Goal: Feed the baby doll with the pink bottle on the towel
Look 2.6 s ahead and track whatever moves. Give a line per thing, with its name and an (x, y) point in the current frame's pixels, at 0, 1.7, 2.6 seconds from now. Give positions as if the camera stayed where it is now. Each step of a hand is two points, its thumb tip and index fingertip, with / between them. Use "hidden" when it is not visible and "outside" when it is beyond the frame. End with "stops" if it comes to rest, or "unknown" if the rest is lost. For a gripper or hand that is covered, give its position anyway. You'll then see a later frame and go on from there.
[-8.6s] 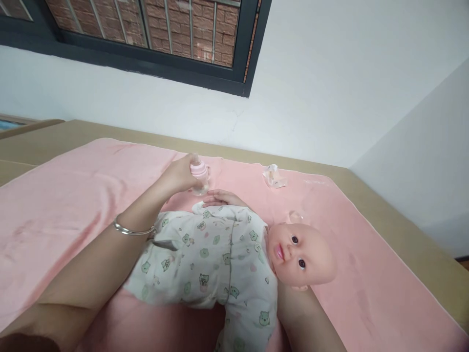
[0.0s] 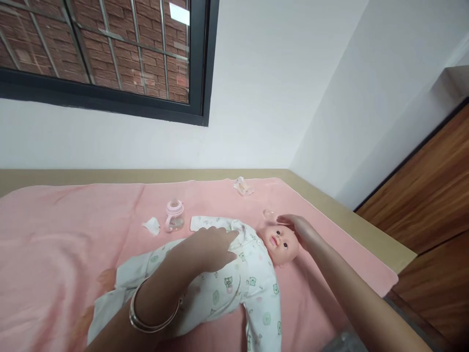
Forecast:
pink baby bottle: (174, 216) (194, 209) (253, 204)
left hand: (234, 255)/(233, 240) (261, 248)/(255, 232) (254, 249)/(251, 234)
right hand: (281, 214)/(278, 217) (201, 208)/(192, 198) (253, 197)/(248, 191)

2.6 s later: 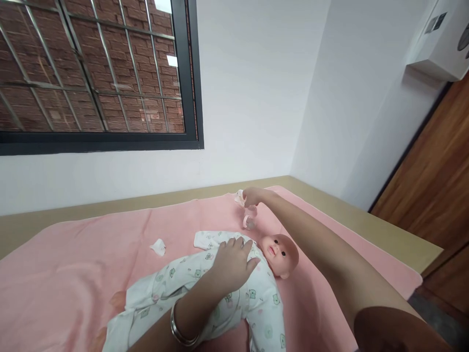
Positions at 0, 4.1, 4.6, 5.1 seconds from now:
baby doll in white onesie: (224, 279) (216, 279) (217, 269) (222, 267)
left hand: (254, 259)/(250, 245) (245, 236)/(241, 235) (251, 242)/(247, 242) (254, 247)/(246, 252)

